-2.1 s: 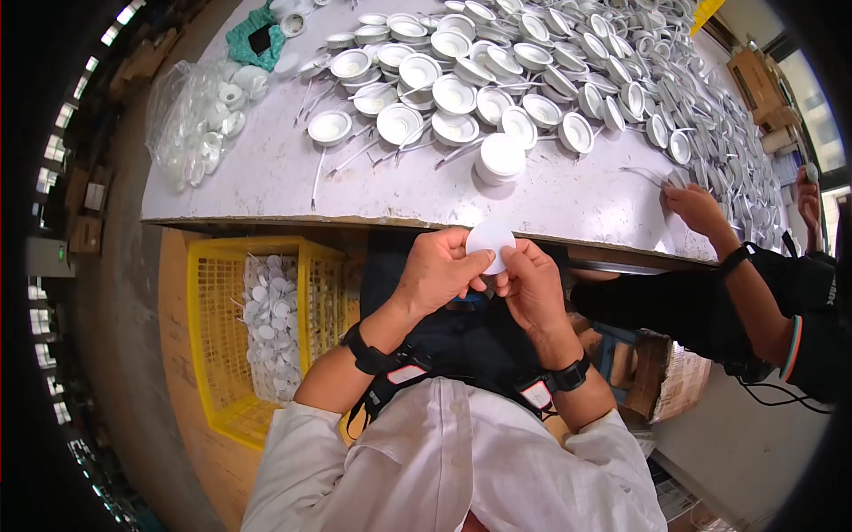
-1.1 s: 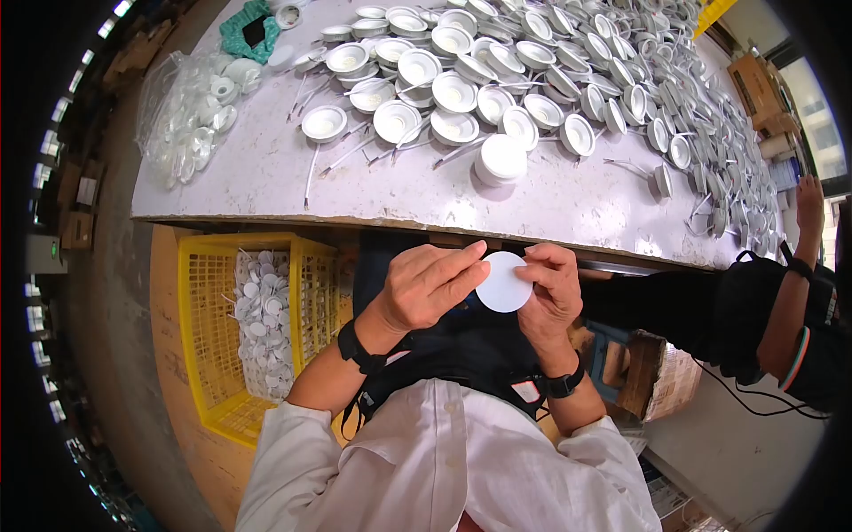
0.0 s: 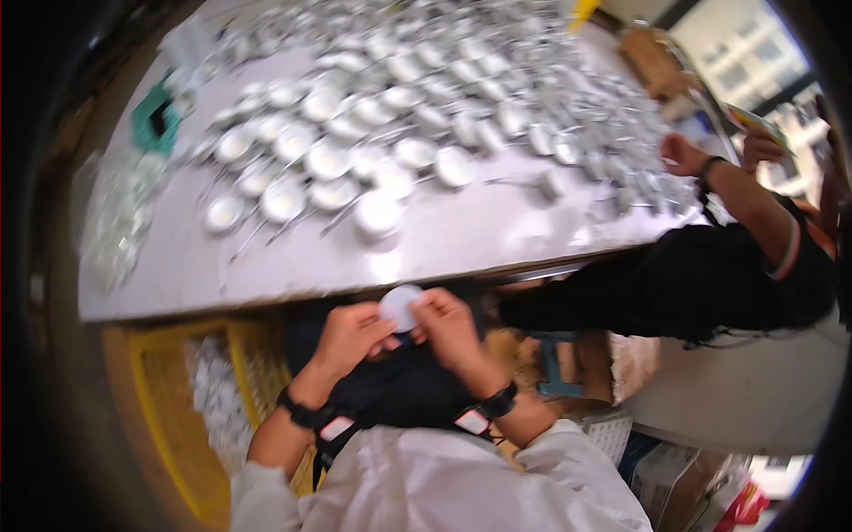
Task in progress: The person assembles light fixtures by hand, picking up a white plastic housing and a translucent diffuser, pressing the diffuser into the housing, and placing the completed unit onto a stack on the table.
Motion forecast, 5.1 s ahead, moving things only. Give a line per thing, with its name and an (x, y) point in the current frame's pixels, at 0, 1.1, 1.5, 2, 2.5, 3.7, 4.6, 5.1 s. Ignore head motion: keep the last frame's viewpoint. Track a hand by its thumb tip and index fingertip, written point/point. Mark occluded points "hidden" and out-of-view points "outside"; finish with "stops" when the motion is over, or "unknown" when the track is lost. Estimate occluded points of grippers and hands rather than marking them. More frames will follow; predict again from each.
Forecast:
translucent round diffuser: (402, 307) (422, 300) (442, 276) (439, 264) (439, 260) stops
left hand: (392, 325)/(396, 323) (412, 304)/(415, 304) (434, 272)/(433, 275) (431, 262)/(430, 267) (432, 262)/(432, 265) (429, 255)/(430, 258) stops
right hand: (413, 303)/(412, 304) (433, 304)/(430, 306) (455, 283)/(452, 284) (453, 267)/(452, 266) (456, 254)/(459, 245) (466, 237)/(465, 231) stops

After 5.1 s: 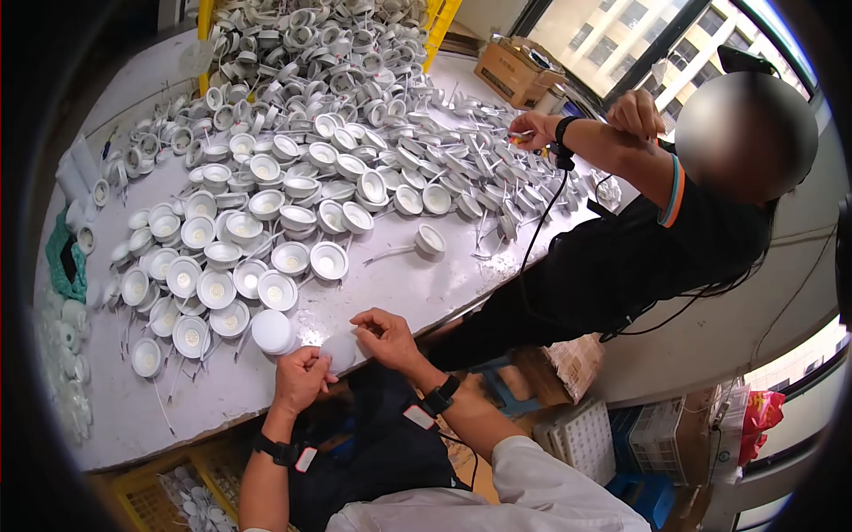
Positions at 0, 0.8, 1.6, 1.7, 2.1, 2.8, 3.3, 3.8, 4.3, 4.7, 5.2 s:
right hand: (357, 331)/(355, 323) (357, 332)/(355, 323) (357, 334)/(355, 324) (358, 334)/(354, 325) (358, 334)/(354, 324) (358, 334)/(354, 325) (357, 334)/(353, 326) (358, 335)/(355, 325) (355, 340)/(352, 329) (344, 353)/(348, 345) (349, 347)/(348, 345)

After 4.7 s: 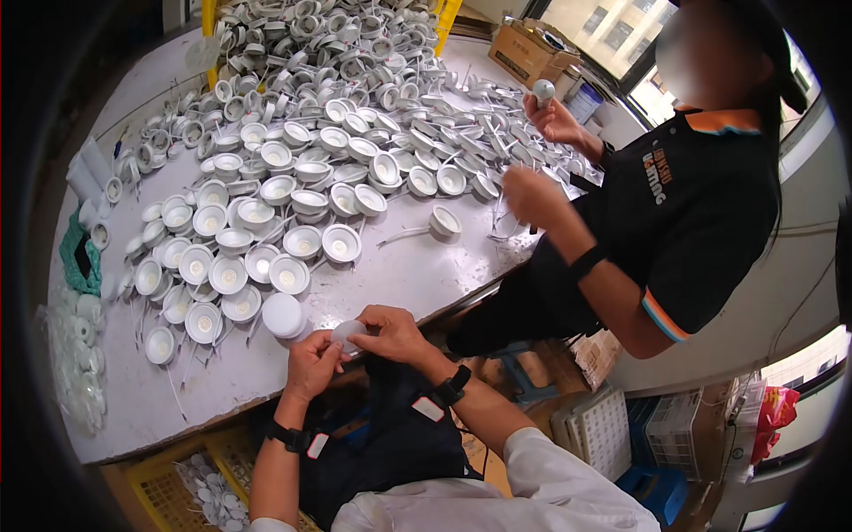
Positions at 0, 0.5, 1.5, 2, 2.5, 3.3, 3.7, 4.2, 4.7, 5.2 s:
translucent round diffuser: (349, 335) (348, 337) (349, 337) (349, 338) (352, 331) (316, 321) (293, 332) (299, 292) (348, 337) (350, 359)
left hand: (339, 343)/(344, 340) (338, 347)/(343, 340) (338, 346)/(341, 340) (337, 343)/(342, 338) (334, 349)/(329, 333) (301, 339)/(250, 316) (298, 327)/(255, 306) (294, 332)/(256, 307) (289, 367)/(271, 351) (341, 367)/(346, 365)
right hand: (355, 336)/(359, 328) (361, 331)/(360, 328) (359, 335)/(359, 332) (358, 336)/(362, 335) (361, 329)/(367, 332) (323, 315)/(310, 311) (303, 327)/(292, 317) (304, 287)/(294, 290) (356, 331)/(356, 337) (364, 356)/(363, 363)

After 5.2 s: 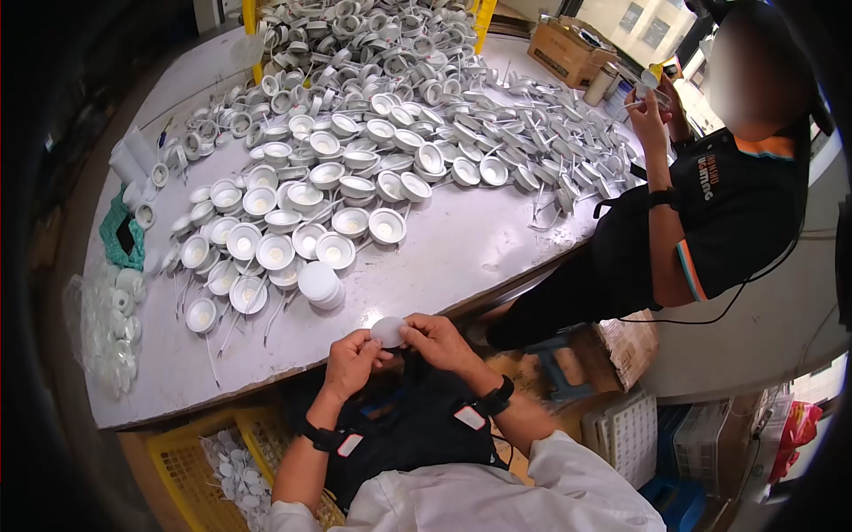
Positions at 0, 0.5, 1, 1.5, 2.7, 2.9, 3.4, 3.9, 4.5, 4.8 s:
translucent round diffuser: (389, 332) (400, 290) (406, 283) (409, 283) (404, 287) (402, 291) (449, 351) (466, 358) (477, 331) (452, 337)
white light housing with wire: hidden hidden hidden hidden hidden hidden (435, 225) (428, 215) (416, 294) (388, 340)
left hand: (379, 340)/(384, 339) (368, 320)/(373, 314) (369, 319)/(374, 313) (368, 319)/(372, 313) (369, 321)/(375, 315) (370, 320)/(374, 313) (400, 300)/(398, 288) (437, 236)/(417, 233) (405, 318)/(412, 309) (381, 366)/(389, 347)
right hand: (402, 330)/(401, 337) (409, 286)/(408, 291) (416, 281)/(415, 285) (416, 283)/(414, 283) (412, 286)/(410, 285) (412, 293)/(413, 292) (456, 351)/(454, 343) (474, 360)/(472, 352) (488, 331)/(479, 326) (461, 332)/(453, 331)

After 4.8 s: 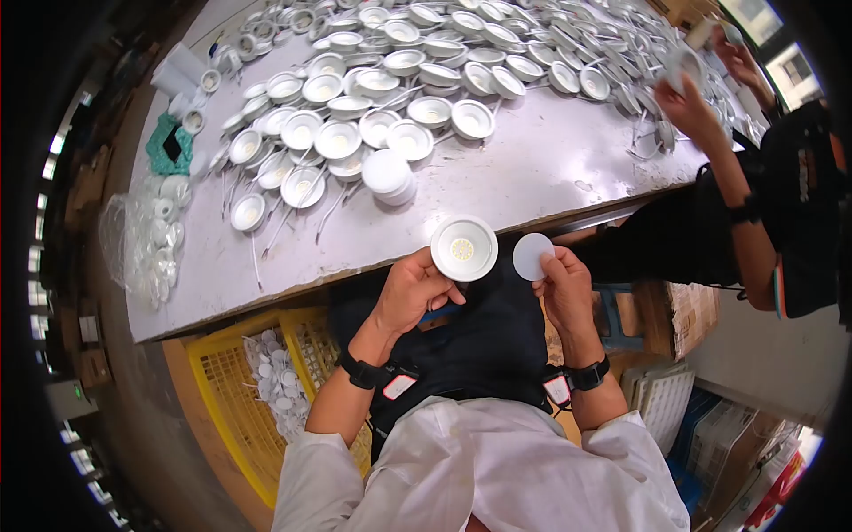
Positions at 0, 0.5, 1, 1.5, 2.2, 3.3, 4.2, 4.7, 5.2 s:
translucent round diffuser: (534, 257) (448, 270) (400, 284) (396, 289) (396, 290) (258, 400) hidden hidden hidden
white light housing with wire: (463, 249) (375, 292) (383, 290) (387, 292) (389, 292) (256, 400) hidden hidden hidden
translucent round diffuser: hidden hidden hidden hidden hidden (388, 166) (414, 156) (442, 239) (527, 233)
left hand: (449, 278)/(462, 257) (380, 312)/(388, 283) (383, 314)/(383, 276) (391, 297)/(386, 274) (387, 286)/(388, 273) (260, 403)/(259, 400) (367, 294)/(368, 281) (430, 229)/(437, 231) (508, 245)/(512, 226)
right hand: (546, 253)/(537, 251) (460, 259)/(450, 255) (411, 276)/(408, 263) (404, 282)/(408, 268) (405, 280)/(415, 274) (392, 170)/(406, 160) (429, 153)/(426, 153) (462, 222)/(449, 227) (538, 223)/(524, 228)

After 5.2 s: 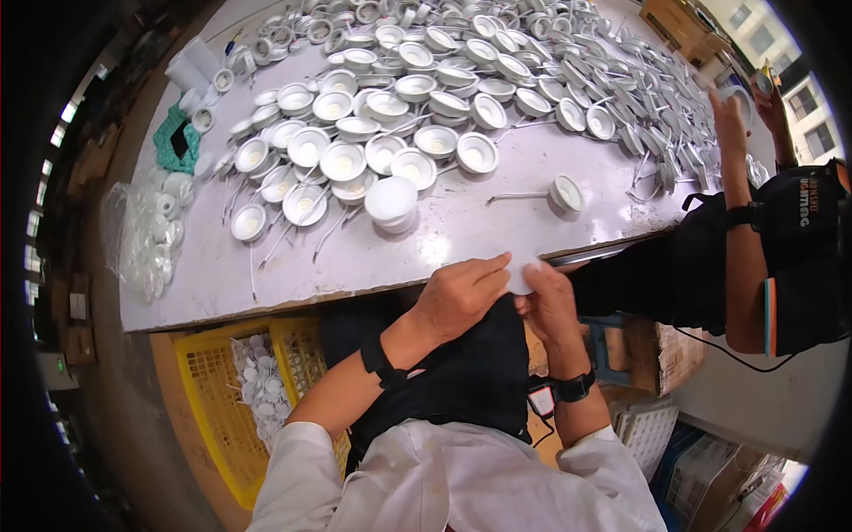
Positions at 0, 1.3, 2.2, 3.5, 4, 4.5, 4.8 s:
translucent round diffuser: (520, 273) (493, 274) (422, 297) hidden hidden hidden hidden
white light housing with wire: (566, 194) (492, 272) (428, 293) hidden hidden hidden hidden
translucent round diffuser: hidden hidden hidden (425, 236) (502, 283) (576, 256) (599, 258)
left hand: (501, 284)/(506, 267) (498, 307)/(482, 243) (416, 296)/(415, 267) (311, 342)/(315, 336) (477, 284)/(491, 271) (562, 212)/(547, 159) (577, 222)/(561, 174)
right hand: (532, 263)/(518, 267) (502, 276)/(506, 254) (430, 293)/(446, 292) (438, 233)/(432, 234) (514, 272)/(495, 275) (582, 252)/(570, 245) (604, 253)/(593, 242)

